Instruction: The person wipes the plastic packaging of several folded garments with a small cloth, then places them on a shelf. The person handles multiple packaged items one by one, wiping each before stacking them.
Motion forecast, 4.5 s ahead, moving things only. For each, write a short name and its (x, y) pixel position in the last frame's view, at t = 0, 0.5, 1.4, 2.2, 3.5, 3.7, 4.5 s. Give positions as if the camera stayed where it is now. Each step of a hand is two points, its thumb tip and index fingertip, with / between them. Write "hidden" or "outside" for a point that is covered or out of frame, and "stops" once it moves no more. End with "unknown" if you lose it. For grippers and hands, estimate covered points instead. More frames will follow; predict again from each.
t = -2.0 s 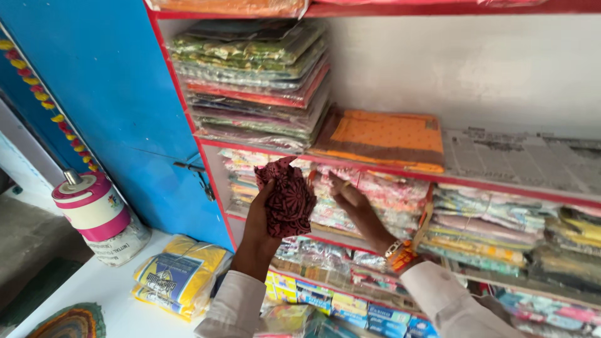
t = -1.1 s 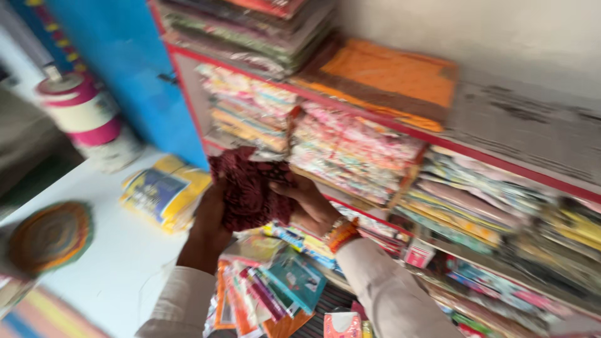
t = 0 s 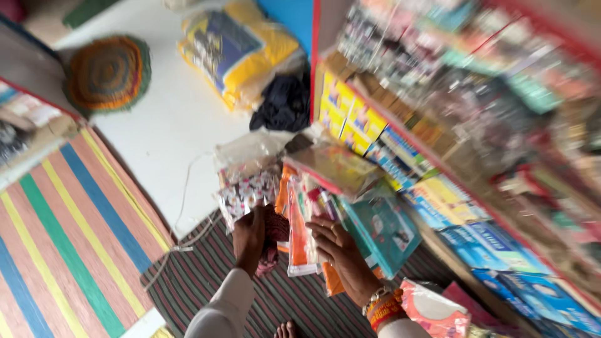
maroon patterned wiping cloth: (272, 235) (281, 251) (287, 227) (288, 337) hidden hidden hidden
orange dotted saree packet with photo label: (291, 214) (292, 216) (279, 209) (452, 246) hidden hidden hidden
left hand: (260, 205)/(266, 211) (286, 231)/(274, 221) (281, 208)/(279, 212) (290, 294)/(287, 295) unknown
right hand: (318, 233)/(312, 220) (300, 234)/(296, 224) (302, 260)/(310, 226) (506, 187)/(478, 135) unknown

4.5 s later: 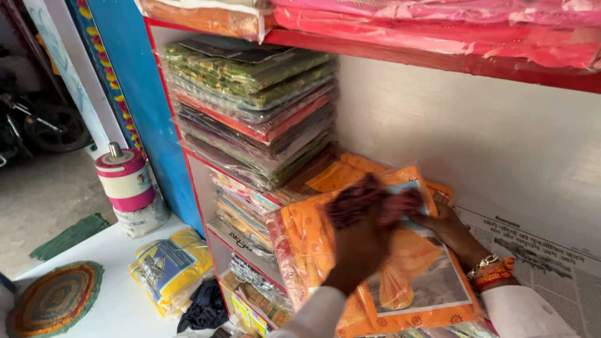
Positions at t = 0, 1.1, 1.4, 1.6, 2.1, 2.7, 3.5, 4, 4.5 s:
maroon patterned wiping cloth: (368, 204) (361, 207) (337, 212) (393, 185) (322, 193) (370, 233) (402, 236) (412, 219) (491, 270)
orange dotted saree packet with photo label: (371, 258) (383, 241) (386, 241) (378, 244) (392, 238) (376, 245) (361, 233) (359, 228) (370, 235)
left hand: (389, 225)/(381, 203) (384, 212)/(373, 192) (366, 218)/(354, 194) (436, 203)/(411, 174) (332, 199)/(323, 176) (388, 254)/(377, 224) (424, 268)/(408, 233) (434, 218)/(419, 206) (505, 328)/(507, 286)
right hand: (408, 212)/(405, 203) (433, 200)/(431, 209) (431, 201)/(432, 211) (431, 210)/(428, 199) (438, 195)/(432, 203) (427, 216)/(446, 180) (423, 223)/(417, 196) (465, 228)/(462, 210) (474, 228)/(467, 211)

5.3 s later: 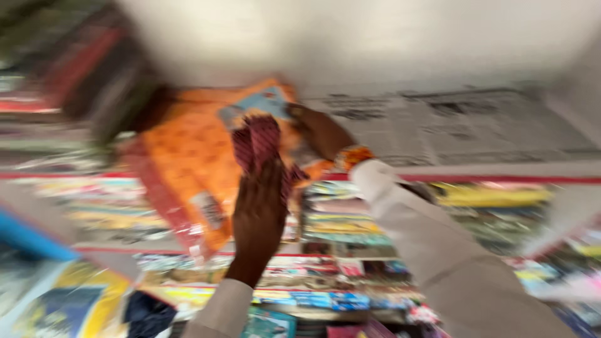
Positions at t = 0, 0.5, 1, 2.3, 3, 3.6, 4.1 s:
maroon patterned wiping cloth: (261, 152) (166, 237) (160, 231) (105, 183) (5, 153) (126, 160) (218, 151)
orange dotted saree packet with photo label: (224, 164) (224, 165) (227, 165) (119, 126) (180, 128) (228, 170) (236, 173)
left hand: (281, 194)/(277, 161) (149, 233)/(168, 237) (159, 206)/(156, 196) (73, 176)/(47, 143) outside (134, 159)/(118, 134) (242, 174)/(228, 144)
right hand: (294, 109)/(283, 120) (278, 132)/(271, 113) (194, 259)/(162, 185) (107, 107)/(62, 76) (273, 98)/(275, 81) (287, 147)/(297, 142) (302, 136)/(319, 129)

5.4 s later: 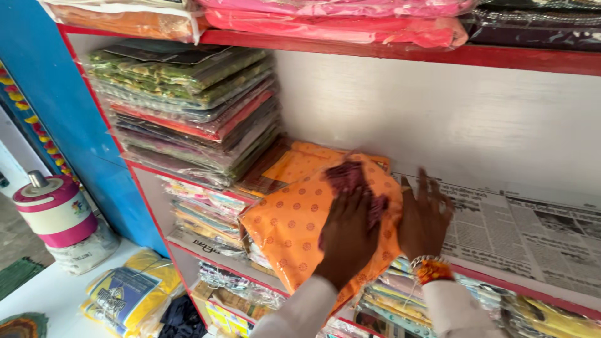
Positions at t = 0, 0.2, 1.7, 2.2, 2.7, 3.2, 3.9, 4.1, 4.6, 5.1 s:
maroon patterned wiping cloth: (355, 190) (354, 177) (292, 254) (285, 290) (266, 262) (217, 312) (226, 286) (251, 231) (252, 88) (279, 163)
orange dotted saree packet with photo label: (324, 225) (334, 236) (335, 224) (335, 227) (312, 221) (271, 183) (349, 196) (361, 199) (334, 154) (333, 156)
left hand: (373, 219)/(363, 193) (374, 191)/(360, 172) (285, 288)/(293, 264) (292, 252)/(293, 248) (270, 197)/(253, 231) (188, 260)/(220, 235) (244, 264)/(242, 231) (270, 214)/(262, 188) (262, 96)/(250, 92) (277, 181)/(282, 155)
right hand: (402, 208)/(401, 185) (389, 203)/(390, 185) (384, 199)/(383, 184) (390, 196)/(390, 188) (330, 290)/(308, 230) (420, 104)/(420, 98) (439, 211)/(430, 185) (459, 202)/(445, 188) (411, 174)/(418, 169) (412, 172)/(406, 169)

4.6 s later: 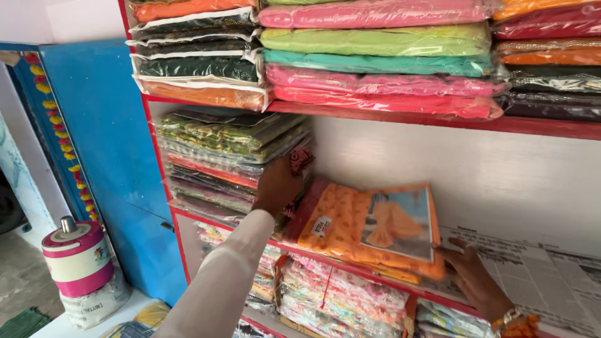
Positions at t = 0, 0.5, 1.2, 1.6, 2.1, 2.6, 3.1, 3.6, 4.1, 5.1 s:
maroon patterned wiping cloth: (299, 164) (316, 229) (321, 262) (323, 259) (323, 270) (303, 254) (296, 254) (303, 235) (354, 225) (343, 229)
orange dotted saree packet with photo label: (366, 223) (367, 225) (364, 229) (364, 232) (357, 239) (357, 237) (359, 237) (370, 234) (354, 229) (354, 229)
left hand: (307, 172)/(296, 167) (314, 246)/(319, 221) (313, 266)/(326, 249) (318, 262)/(328, 252) (323, 271)/(326, 260) (298, 263)/(308, 240) (291, 260)/(301, 242) (315, 216)/(305, 216) (367, 230)/(361, 207) (355, 239)/(351, 225)
right hand: (439, 245)/(444, 239) (438, 243)/(432, 239) (428, 259)/(438, 240) (439, 240)/(433, 234) (413, 254)/(423, 233) (422, 251)/(427, 235) (417, 255)/(418, 239) (416, 255)/(421, 233) (402, 230)/(403, 214) (382, 235)/(383, 220)

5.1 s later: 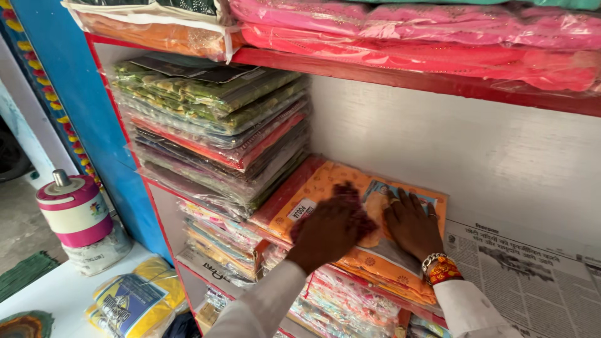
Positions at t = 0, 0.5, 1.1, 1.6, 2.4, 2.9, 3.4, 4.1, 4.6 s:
maroon patterned wiping cloth: (340, 211) (348, 199) (317, 181) (309, 224) (386, 269) (357, 201) (413, 239) (290, 221) (296, 225)
left hand: (354, 224)/(349, 206) (362, 209)/(354, 196) (330, 181)/(322, 160) (319, 230)/(310, 210) (394, 280)/(390, 252) (373, 182)/(359, 166) (434, 268)/(426, 252) (301, 226)/(292, 212) (302, 223)/(296, 212)
right hand: (388, 217)/(390, 199) (383, 213)/(384, 190) (375, 217)/(378, 189) (370, 215)/(381, 190) (392, 207)/(394, 197) (432, 209)/(432, 196) (428, 223)/(431, 203) (418, 222)/(418, 203) (412, 230)/(410, 209)

